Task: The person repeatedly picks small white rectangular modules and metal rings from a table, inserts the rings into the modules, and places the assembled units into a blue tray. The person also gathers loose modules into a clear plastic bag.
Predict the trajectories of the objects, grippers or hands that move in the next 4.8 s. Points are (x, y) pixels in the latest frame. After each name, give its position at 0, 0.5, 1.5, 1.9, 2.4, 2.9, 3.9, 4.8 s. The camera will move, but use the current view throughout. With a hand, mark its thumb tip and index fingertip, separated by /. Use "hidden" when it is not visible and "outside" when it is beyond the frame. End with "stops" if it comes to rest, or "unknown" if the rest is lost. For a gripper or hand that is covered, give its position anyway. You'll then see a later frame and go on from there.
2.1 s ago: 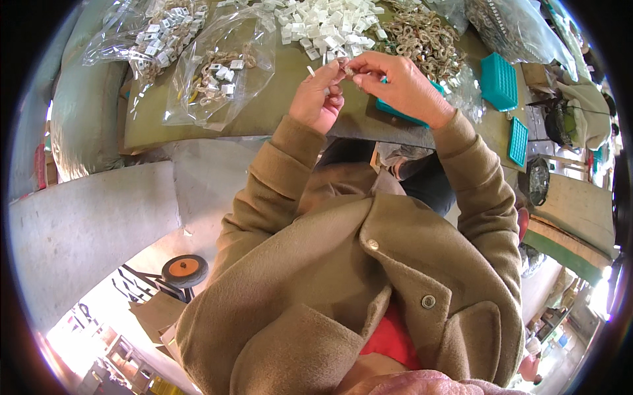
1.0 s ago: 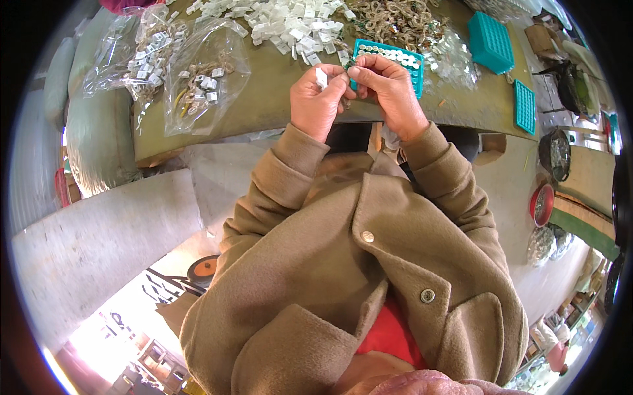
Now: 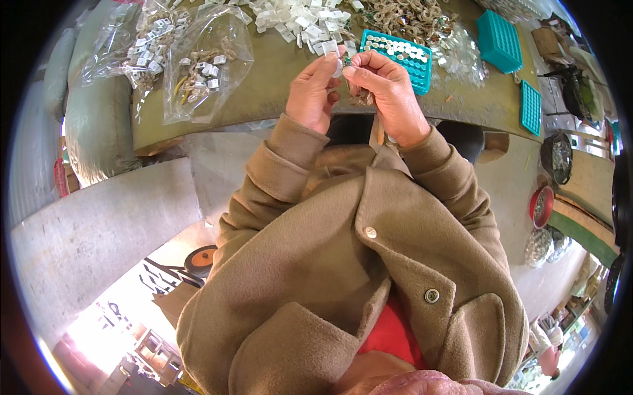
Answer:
small white plastic battery case: (331, 53) (339, 50) (347, 47) (326, 57) (324, 60) (329, 63) (352, 70) (348, 62)
left hand: (330, 58)/(341, 54) (334, 65)/(335, 49) (338, 64)/(338, 48) (324, 63)/(330, 60) (318, 64)/(324, 63) (319, 65)/(326, 63) (349, 82)/(355, 82) (342, 75)/(351, 71)
right hand: (350, 69)/(351, 69) (349, 67)/(347, 67) (347, 65)/(345, 65) (349, 70)/(345, 62) (349, 77)/(354, 74) (349, 78)/(355, 74) (378, 50)/(376, 45) (374, 60)/(373, 55)

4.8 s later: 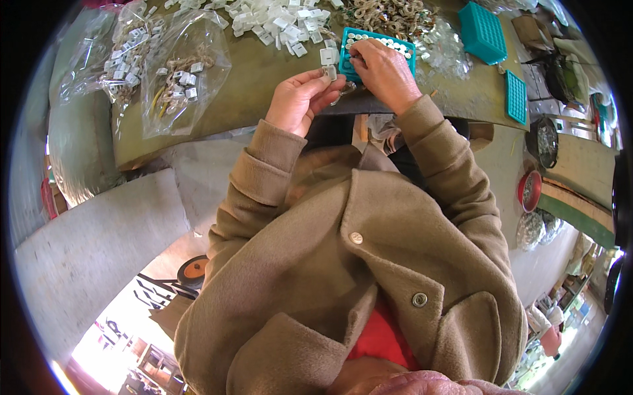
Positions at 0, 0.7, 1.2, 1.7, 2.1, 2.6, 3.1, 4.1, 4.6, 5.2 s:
small white plastic battery case: (328, 62) (333, 64) (325, 64) (327, 58) (331, 54) (336, 59) (346, 74) (383, 114) (397, 116) (384, 115)
coiled LED light string: (345, 90) (342, 92) (339, 94) (345, 87) (346, 91) (347, 96) (348, 115) (383, 137) (383, 135) (368, 140)
silver button battery: (352, 54) (332, 75) hidden hidden hidden hidden hidden hidden hidden hidden
silver button battery: hidden hidden (349, 46) (331, 68) (326, 70) hidden hidden hidden hidden hidden
left hand: (323, 75)/(332, 71) (329, 80)/(332, 71) (320, 71)/(327, 76) (324, 72)/(331, 69) (328, 74)/(332, 66) (328, 78)/(334, 68) (327, 79)/(340, 77) (372, 105)/(381, 115) (396, 116)/(399, 119) (381, 109)/(387, 118)
right hand: (355, 58)/(354, 53) (342, 80)/(337, 76) (351, 49)/(349, 45) (338, 64)/(338, 55) (339, 70)/(337, 67) (340, 62)/(339, 57) (347, 68)/(331, 71) (380, 123)/(379, 103) (438, 106)/(443, 94) (415, 120)/(417, 106)

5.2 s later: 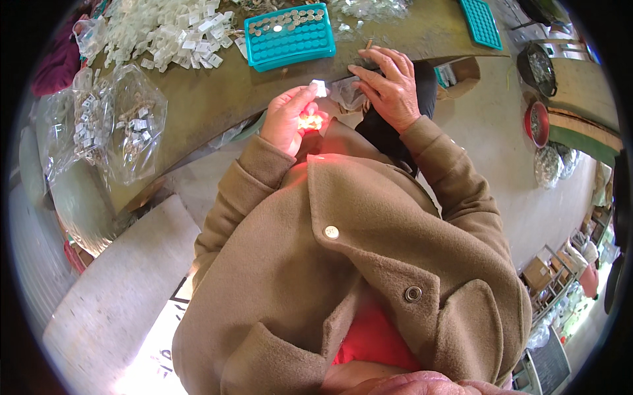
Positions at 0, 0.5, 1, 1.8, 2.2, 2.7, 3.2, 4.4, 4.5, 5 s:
small white plastic battery case: (318, 89) (317, 87) (304, 83) (289, 81) (270, 67) (227, 86) (199, 75) hidden hidden (234, 107)
coiled LED light string: (310, 121) (314, 122) (304, 121) (294, 118) (275, 109) (250, 100) (224, 96) (252, 129) (251, 129) hidden
coiled LED light string: hidden hidden hidden hidden hidden hidden (214, 54) (258, 101) (259, 102) (268, 105)
left hand: (311, 85)/(325, 90) (308, 85)/(326, 86) (290, 82)/(306, 90) (278, 77)/(290, 87) (260, 68)/(273, 69) (216, 73)/(229, 72) (211, 60)/(212, 53) (243, 77)/(251, 77) (245, 78)/(252, 77) (258, 82)/(264, 80)
right hand: (361, 81)/(354, 66) (353, 76)/(347, 69) (319, 79)/(316, 76) (301, 76)/(300, 73) (278, 50)/(278, 49) (242, 17)/(232, 17) (215, 52)/(208, 49) (263, 40)/(266, 47) (265, 36)/(268, 43) (268, 43)/(268, 49)

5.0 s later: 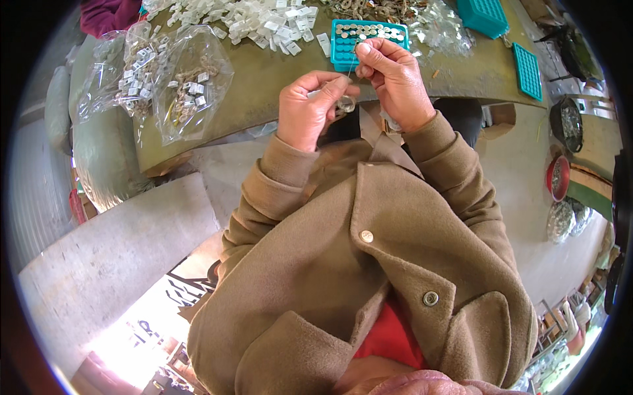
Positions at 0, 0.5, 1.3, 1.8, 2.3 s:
small white plastic battery case: (314, 95) (307, 81) hidden hidden hidden
left hand: (343, 78)/(347, 79) (336, 71)/(334, 68) (334, 72)/(329, 71) (343, 80)/(344, 78) (350, 81)/(349, 81)
right hand: (361, 47)/(358, 53) (349, 59)/(347, 64) (347, 62)/(348, 61) (356, 56)/(358, 59) (352, 58)/(355, 61)

